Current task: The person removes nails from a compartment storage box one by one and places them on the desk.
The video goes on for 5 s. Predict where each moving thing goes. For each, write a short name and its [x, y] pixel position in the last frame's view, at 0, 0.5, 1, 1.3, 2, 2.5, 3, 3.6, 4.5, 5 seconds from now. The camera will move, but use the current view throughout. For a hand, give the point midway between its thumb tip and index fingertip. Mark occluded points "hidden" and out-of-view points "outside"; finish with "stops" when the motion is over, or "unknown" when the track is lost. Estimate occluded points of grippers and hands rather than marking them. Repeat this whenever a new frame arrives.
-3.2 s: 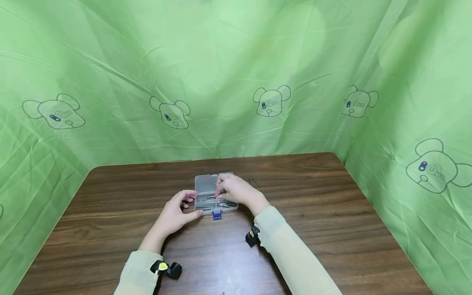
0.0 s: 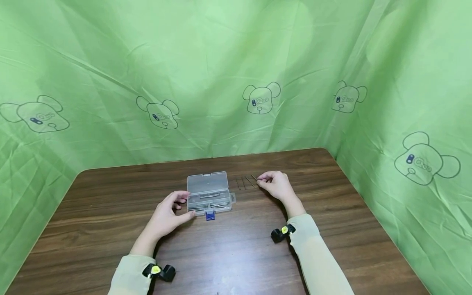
right hand: [257, 182] [257, 182] [257, 182] [257, 182] [256, 179] [235, 180] [213, 186] [205, 196] [208, 199] [209, 201]

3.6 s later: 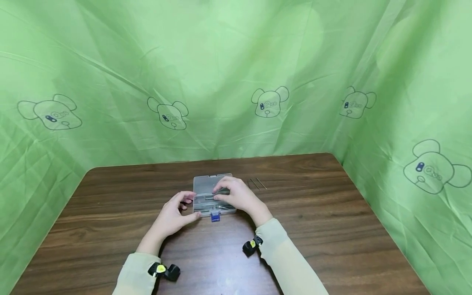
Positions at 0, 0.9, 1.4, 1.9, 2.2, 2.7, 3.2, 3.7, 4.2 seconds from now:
thin metal nail: hidden hidden hidden hidden hidden hidden hidden [216, 199] [222, 184]
right hand: [211, 197] [215, 200] [215, 202] [216, 203] [216, 202] [216, 202] [216, 203] [216, 201] [223, 187]

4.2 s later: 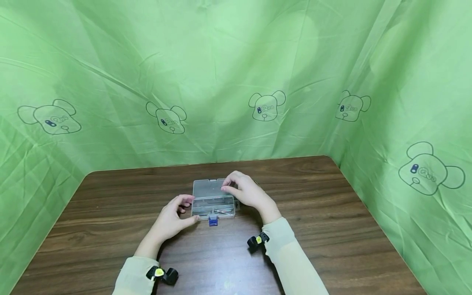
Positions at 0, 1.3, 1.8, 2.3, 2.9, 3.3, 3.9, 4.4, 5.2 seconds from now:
thin metal nail: [220, 187] [262, 176] [263, 182] stops
right hand: [221, 190] [265, 182] [264, 185] [265, 185] [265, 186] [264, 184] [242, 178] [214, 190] [214, 202]

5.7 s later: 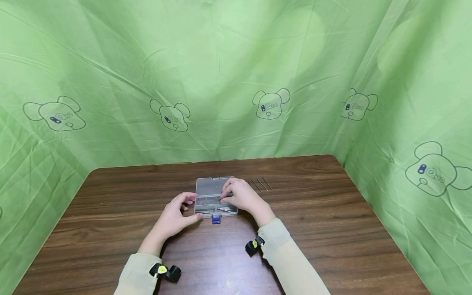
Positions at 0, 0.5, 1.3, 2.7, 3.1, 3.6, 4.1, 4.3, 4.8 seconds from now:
thin metal nail: hidden hidden hidden [218, 198] [219, 193] [223, 187] [243, 170] [256, 168] [271, 179]
right hand: [219, 202] [219, 205] [218, 206] [218, 201] [220, 195] [225, 189] [247, 176] [260, 175] [273, 182]

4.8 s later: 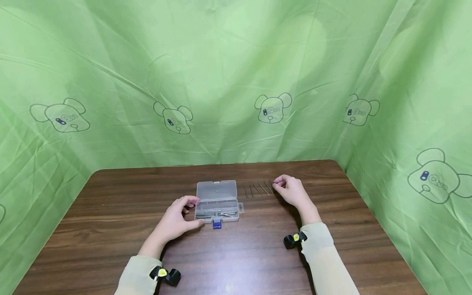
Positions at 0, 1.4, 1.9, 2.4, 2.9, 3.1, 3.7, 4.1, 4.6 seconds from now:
right hand: [274, 185] [273, 184] [241, 189] [220, 196] [213, 206] stops

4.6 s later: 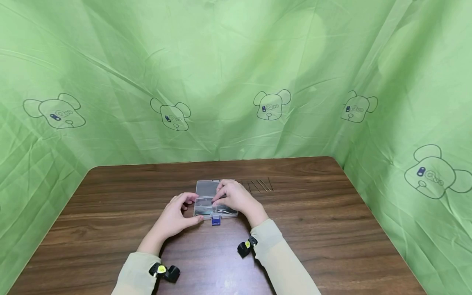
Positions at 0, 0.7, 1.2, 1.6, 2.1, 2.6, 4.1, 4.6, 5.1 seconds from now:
thin metal nail: hidden hidden [213, 201] [216, 192] [235, 178] [266, 171] [275, 182] stops
right hand: [210, 205] [211, 205] [213, 202] [217, 194] [238, 183] [267, 176] [277, 185] [275, 181] [256, 176]

